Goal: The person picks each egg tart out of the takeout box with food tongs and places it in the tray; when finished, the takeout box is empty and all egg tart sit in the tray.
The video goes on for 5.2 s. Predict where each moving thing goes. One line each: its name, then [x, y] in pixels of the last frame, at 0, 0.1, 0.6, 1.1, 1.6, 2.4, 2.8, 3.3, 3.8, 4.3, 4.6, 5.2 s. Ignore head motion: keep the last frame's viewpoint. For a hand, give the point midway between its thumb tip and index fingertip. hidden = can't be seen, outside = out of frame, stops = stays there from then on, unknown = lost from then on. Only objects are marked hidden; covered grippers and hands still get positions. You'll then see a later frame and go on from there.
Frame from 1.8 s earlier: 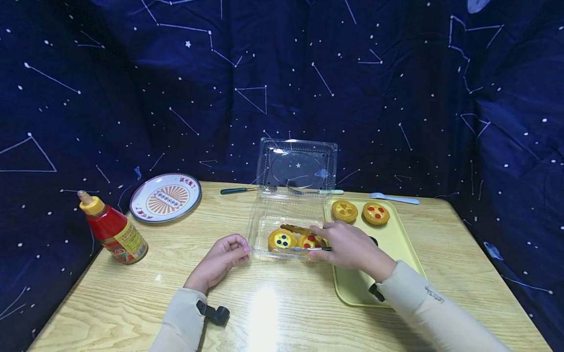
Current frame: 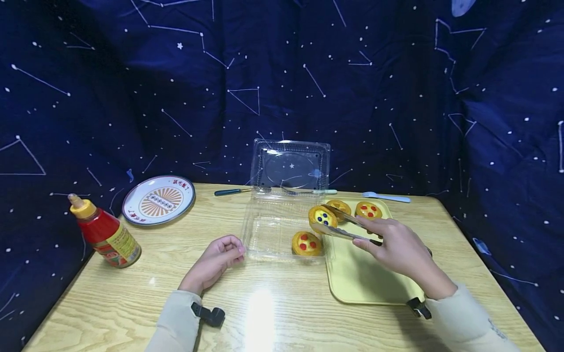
metal food tongs: [363, 231] [366, 232] [382, 235] [384, 242] [382, 244] [387, 238] [381, 235] [353, 241] [339, 241] [334, 243] [331, 242] [328, 239]
egg tart with blueberries: [323, 218] [326, 218] [343, 220] [346, 228] stops
right hand: [359, 228] [363, 228] [380, 232] [382, 239] [380, 240] [384, 235] [377, 232] [352, 238] [337, 240] [332, 243] [330, 242] [325, 239]

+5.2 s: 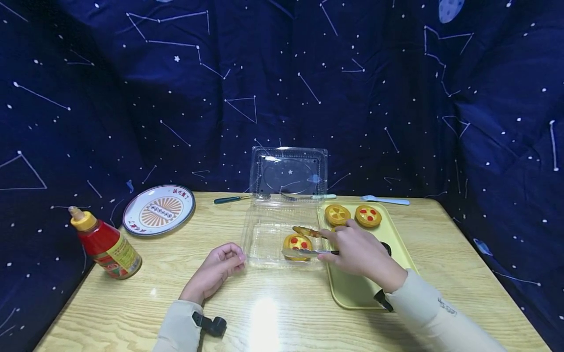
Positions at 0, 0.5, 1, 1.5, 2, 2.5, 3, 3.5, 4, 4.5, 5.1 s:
metal food tongs: [328, 244] [327, 248] [325, 248] [331, 243] [354, 237] [382, 237] [404, 243] [414, 251] [409, 252] [412, 255] [413, 246]
egg tart with red fruit: [298, 246] [296, 247] [295, 246] [298, 237] [318, 225] [344, 222] [367, 225] [378, 233] [375, 239] stops
right hand: [325, 244] [324, 248] [324, 248] [328, 243] [350, 234] [378, 234] [400, 239] [410, 245] [406, 250] [409, 250] [415, 237]

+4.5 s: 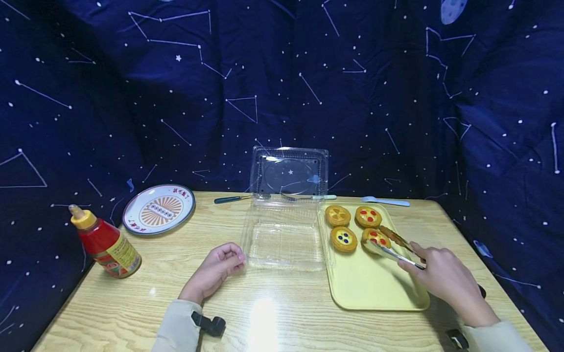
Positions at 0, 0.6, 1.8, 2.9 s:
metal food tongs: [412, 256] [413, 247] [438, 238] [431, 245]
right hand: [408, 252] [415, 238] [437, 231] [431, 233]

